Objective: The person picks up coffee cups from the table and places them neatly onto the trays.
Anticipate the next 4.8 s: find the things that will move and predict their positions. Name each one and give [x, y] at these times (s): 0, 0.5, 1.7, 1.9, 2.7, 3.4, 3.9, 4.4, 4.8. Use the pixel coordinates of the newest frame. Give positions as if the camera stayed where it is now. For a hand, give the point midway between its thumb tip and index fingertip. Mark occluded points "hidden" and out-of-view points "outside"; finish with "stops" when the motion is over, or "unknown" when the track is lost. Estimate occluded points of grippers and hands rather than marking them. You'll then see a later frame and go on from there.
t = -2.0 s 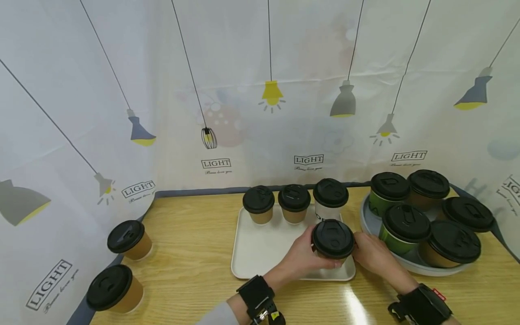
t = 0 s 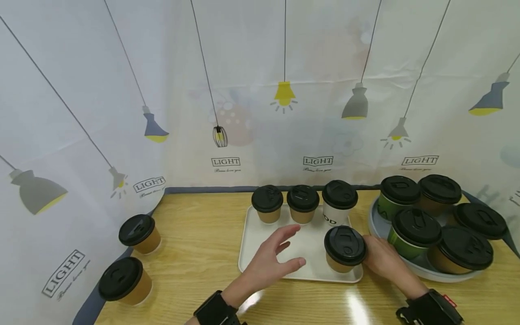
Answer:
brown paper coffee cup with black lid: [141, 234] [141, 234] [141, 234] [141, 234] [139, 232] [146, 230] [163, 220] [185, 215] [205, 213]
left hand: [301, 237] [262, 229] [164, 234] [158, 238] [146, 226] [152, 223] [168, 216] [192, 211] [213, 210]

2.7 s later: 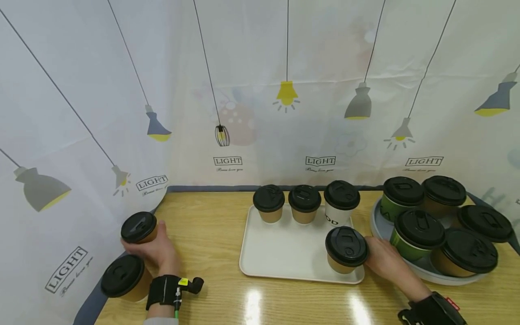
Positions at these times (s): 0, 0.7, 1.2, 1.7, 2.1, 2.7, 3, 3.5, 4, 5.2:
brown paper coffee cup with black lid: [141, 230] [148, 228] [165, 219] [187, 214] [207, 212] [234, 215] [248, 219] [268, 225] [286, 235] [302, 245]
left hand: [148, 225] [154, 221] [170, 214] [194, 209] [214, 209] [239, 213] [253, 217] [273, 222] [288, 230] [302, 239]

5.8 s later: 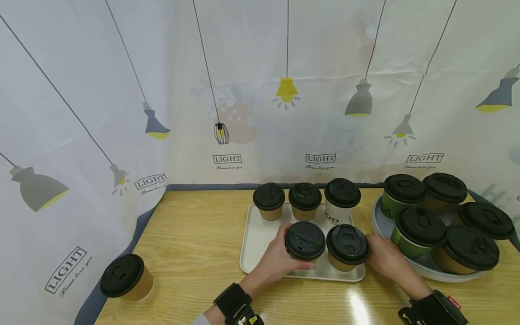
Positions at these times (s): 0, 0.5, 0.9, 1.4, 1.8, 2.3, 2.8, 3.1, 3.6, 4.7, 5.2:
brown paper coffee cup with black lid: [128, 278] [128, 278] [128, 278] [128, 278] [128, 278] [128, 278] [128, 278] [128, 278] [139, 272] [168, 254] [201, 243]
left hand: [303, 238] [290, 231] [271, 225] [239, 218] [202, 211] [154, 205] [117, 234] [110, 250] [131, 246] [172, 244] [205, 234]

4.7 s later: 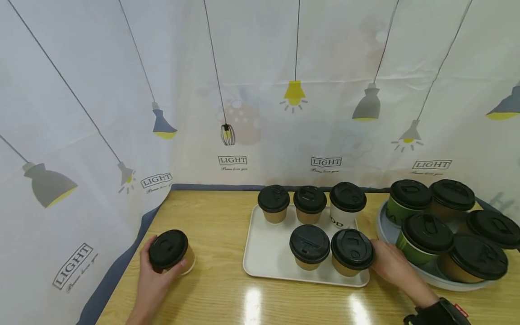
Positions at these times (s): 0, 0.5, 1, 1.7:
brown paper coffee cup with black lid: [172, 253] [206, 244] [242, 239] [260, 239]
left hand: [177, 243] [209, 235] [244, 230] [262, 229]

